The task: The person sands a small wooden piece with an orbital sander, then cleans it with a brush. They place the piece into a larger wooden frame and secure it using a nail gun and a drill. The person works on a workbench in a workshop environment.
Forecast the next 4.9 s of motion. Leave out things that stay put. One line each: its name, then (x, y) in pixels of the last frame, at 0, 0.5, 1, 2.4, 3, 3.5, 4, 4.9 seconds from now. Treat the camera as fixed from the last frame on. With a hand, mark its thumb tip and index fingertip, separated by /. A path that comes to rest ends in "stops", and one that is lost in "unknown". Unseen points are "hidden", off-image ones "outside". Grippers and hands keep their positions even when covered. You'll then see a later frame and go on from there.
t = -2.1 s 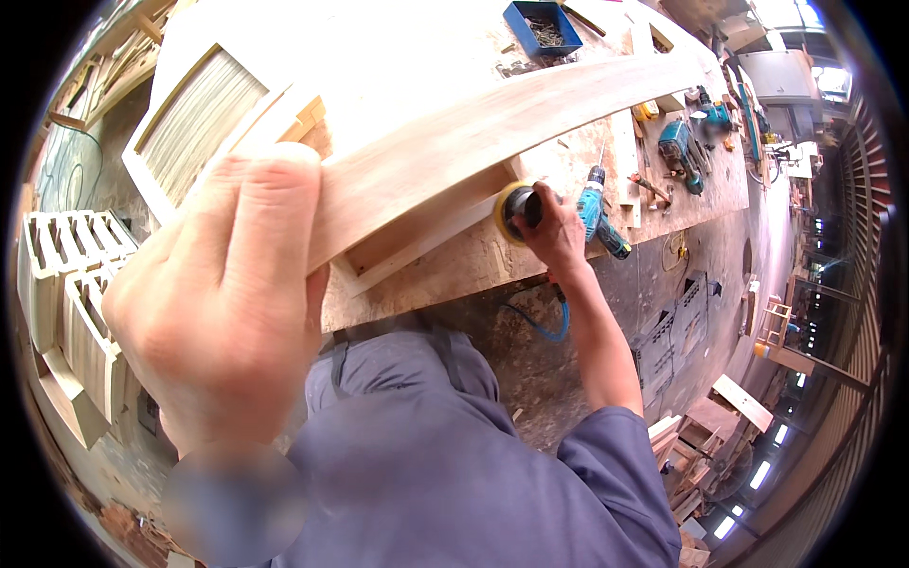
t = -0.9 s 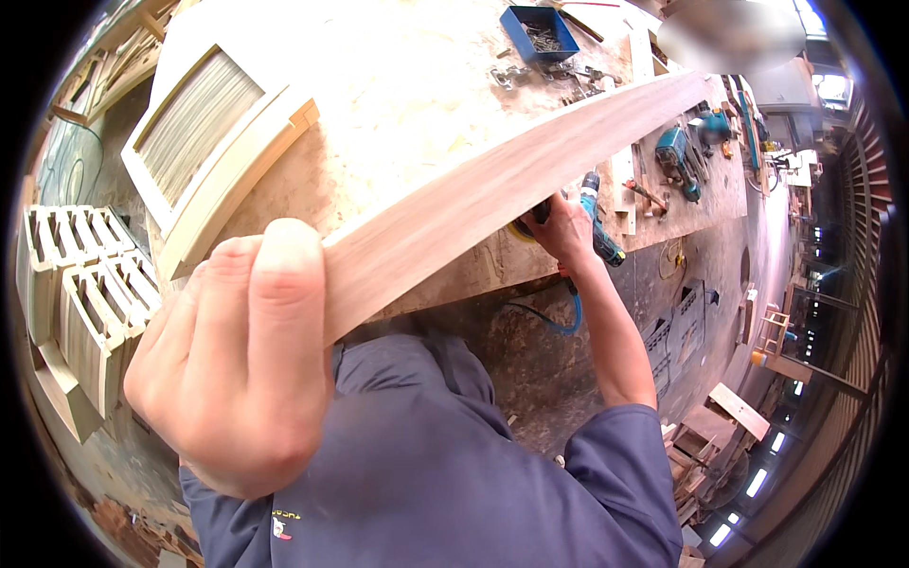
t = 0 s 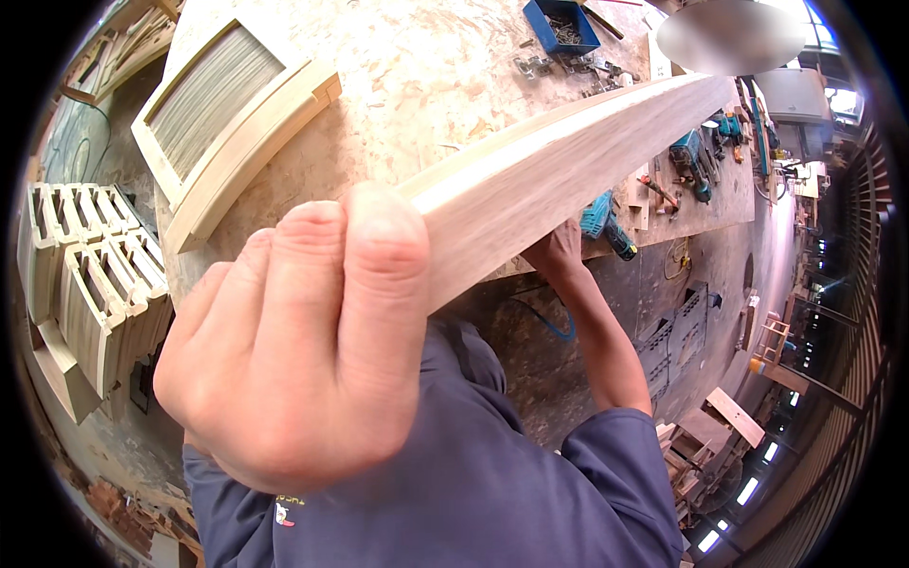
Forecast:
wooden panel frame with arched top and shelf: (525, 192) (517, 194) (523, 192) (427, 259) (439, 264) (432, 252) (422, 249) (387, 225)
left hand: (352, 245)/(358, 185) (341, 249)/(350, 200) (379, 281)/(392, 205) (415, 349)/(430, 237) (410, 331)/(434, 215) (406, 309)/(428, 206) (397, 293)/(411, 200) (392, 266)/(384, 181)
right hand: (510, 228)/(520, 193) (470, 244)/(478, 205) (461, 264)/(456, 226) (466, 266)/(478, 238) (451, 278)/(456, 240) (426, 292)/(443, 261) (437, 274)/(451, 242) (393, 313)/(408, 281)

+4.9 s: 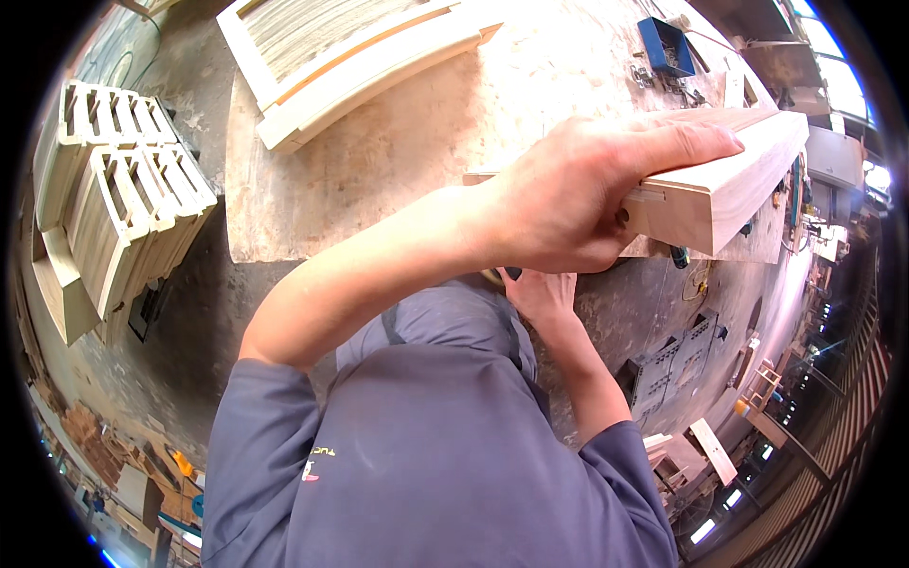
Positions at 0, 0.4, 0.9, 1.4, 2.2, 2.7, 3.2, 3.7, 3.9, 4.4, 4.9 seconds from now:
wooden panel frame with arched top and shelf: (689, 177) (689, 171) (693, 171) (695, 178) (703, 164) (698, 168) (711, 181) (711, 178) hidden hidden hidden
orbital sander with yellow pad: (504, 274) (511, 276) (518, 278) (536, 259) (608, 183) (579, 233) (579, 232) (580, 232) (622, 196) (644, 194) (598, 218)
left hand: (644, 210)/(737, 156) (624, 209)/(711, 140) (626, 196)/(729, 137) (633, 212)/(712, 138) (617, 198)/(679, 127) (632, 225)/(693, 129) (668, 231)/(713, 151) (642, 224)/(703, 141) unknown
right hand: (497, 267)/(515, 239) (556, 225)/(581, 194) (518, 271)/(531, 238) (532, 244)/(549, 212) (603, 190)/(625, 165) (568, 245)/(581, 211) (577, 247)/(586, 214) (567, 244)/(578, 207) (618, 203)/(637, 176) (644, 200)/(660, 174) (589, 227)/(596, 196)

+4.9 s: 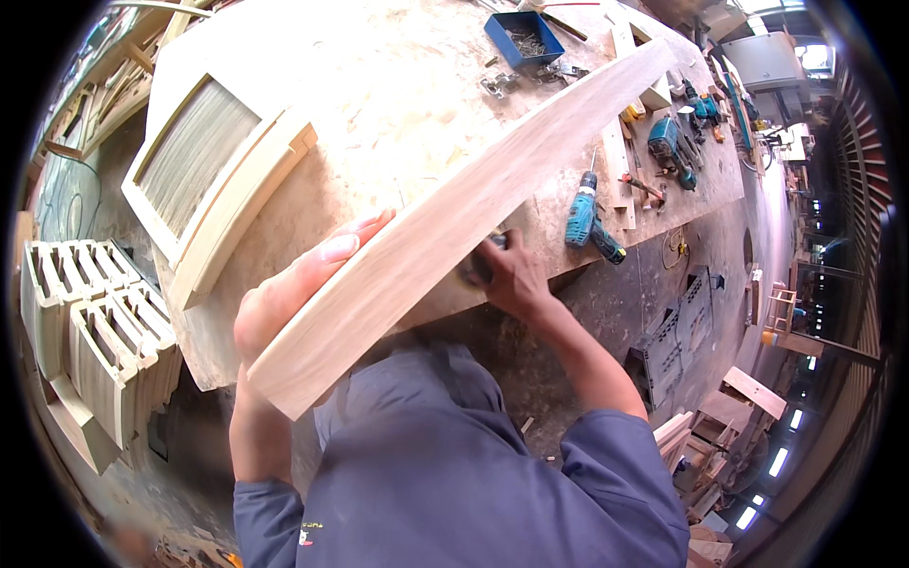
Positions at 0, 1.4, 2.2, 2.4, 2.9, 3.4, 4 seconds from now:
wooden panel frame with arched top and shelf: hidden (359, 141) (304, 141) (289, 152) (325, 137) (316, 127) (320, 146)
orbital sander with yellow pad: (486, 260) (586, 191) (647, 327) (666, 308) (699, 223) (701, 185) (708, 181)
wooden strip with drilled holes: (615, 159) (615, 159) (615, 159) (615, 159) (615, 159) (615, 159) (614, 130)
right hand: (481, 272)/(474, 239) (578, 201)/(616, 170) (642, 337)/(669, 325) (661, 319)/(687, 308) (695, 231)/(710, 222) (701, 190)/(713, 181) (609, 149)/(613, 144)

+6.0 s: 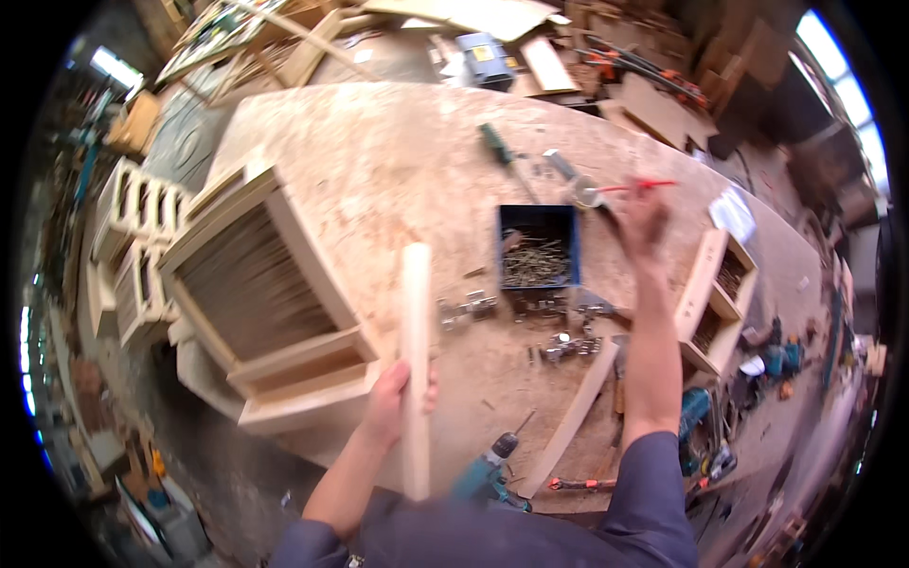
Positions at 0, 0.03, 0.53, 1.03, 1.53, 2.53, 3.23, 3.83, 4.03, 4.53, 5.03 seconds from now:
wooden panel frame with arched top and shelf: (270, 298) (270, 298) (270, 298) (270, 298) (270, 298) (270, 298) (270, 298) (270, 298) (282, 308) (291, 347) (266, 366)
wooden strip with drilled holes: (416, 366) (414, 369) (431, 394) (423, 442) (415, 431) (398, 370) (271, 400) (265, 411) (260, 425) (301, 431) (324, 436)
red-handled glue brush: (632, 187) (639, 185) (592, 327) (557, 420) (493, 509) (498, 559) (611, 170) stops
left hand: (403, 356)/(431, 352) (402, 354)/(432, 349) (425, 374)/(453, 376) (426, 410)/(450, 420) (422, 391)/(444, 402) (388, 328)/(416, 334) (283, 453)/(267, 429) (266, 416)/(263, 398) (268, 428)/(265, 410) (304, 432)/(298, 417) (317, 435)/(318, 422)
right hand: (625, 177)/(625, 188) (631, 177)/(628, 187) (636, 304)/(623, 300) (579, 371)/(567, 369) (523, 457)/(518, 451) (531, 512)/(526, 512) (574, 243)/(581, 240) (283, 240)/(332, 201) (301, 229)/(335, 216) (319, 364)/(339, 332) (306, 427)/(307, 399)

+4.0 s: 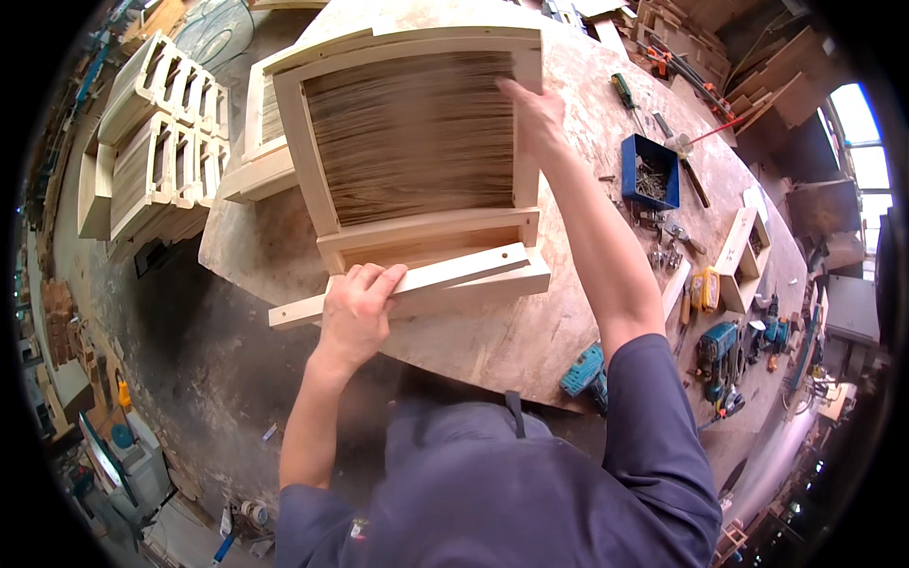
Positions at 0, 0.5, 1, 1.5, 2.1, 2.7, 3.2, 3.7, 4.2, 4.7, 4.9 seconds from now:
wooden panel frame with arched top and shelf: (419, 163) (457, 197) (424, 220) (429, 240) (440, 237) (440, 238) (445, 239) (444, 233) (443, 313) (438, 225) (447, 213)
wooden strip with drilled holes: (401, 284) (439, 295) (448, 308) (437, 310) (449, 311) (448, 312) (448, 313) (442, 308) (455, 322) (450, 308) (447, 308)
left hand: (390, 298)/(400, 269) (424, 309)/(433, 284) (431, 317)/(445, 296) (432, 317)/(446, 298) (441, 323)/(454, 305) (438, 323)/(449, 305) (438, 324)/(449, 305) (447, 322)/(456, 301) (460, 319)/(465, 298) (446, 315)/(447, 302) (447, 315)/(446, 301)
right hand: (495, 84)/(513, 89) (583, 183)/(599, 162) (580, 240)/(604, 203) (584, 248)/(605, 211) (589, 253)/(611, 217) (589, 253)/(612, 216) (591, 253)/(615, 218) (587, 251)/(610, 215) (607, 330)/(635, 299) (603, 206)/(617, 188) (601, 189)/(618, 167)

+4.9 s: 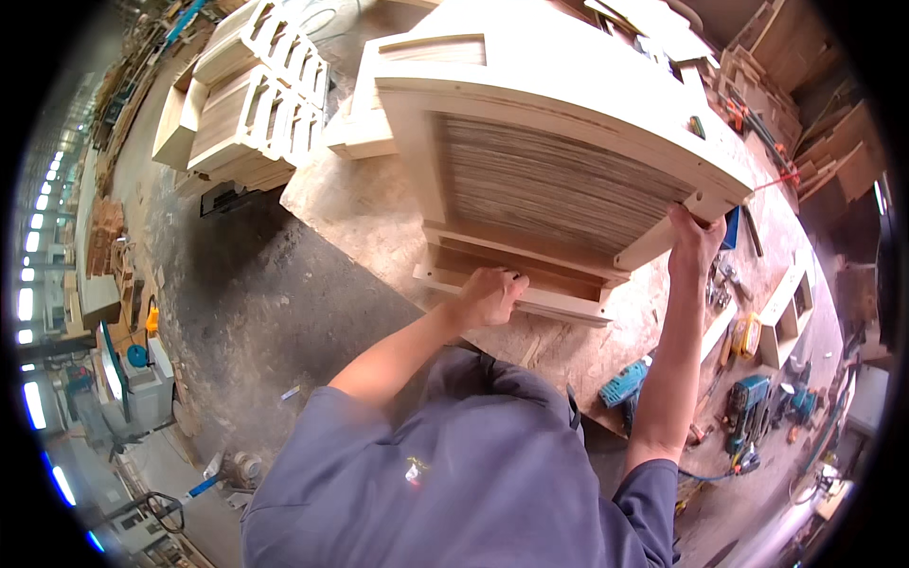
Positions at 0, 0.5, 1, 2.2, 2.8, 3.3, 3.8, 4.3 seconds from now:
left hand: (512, 302)/(515, 288) (506, 310)/(511, 292) (502, 308)/(507, 292) (415, 268)/(404, 278) (554, 316)/(561, 303) (548, 314)/(551, 304) (545, 309)/(547, 293) (548, 307)/(547, 291)
right hand: (672, 204)/(688, 188) (604, 321)/(615, 300) (589, 325)/(587, 307) (589, 323)/(583, 308) (571, 315)/(573, 315) (589, 327)/(595, 324) (588, 317)/(591, 315) (643, 466)/(645, 465)

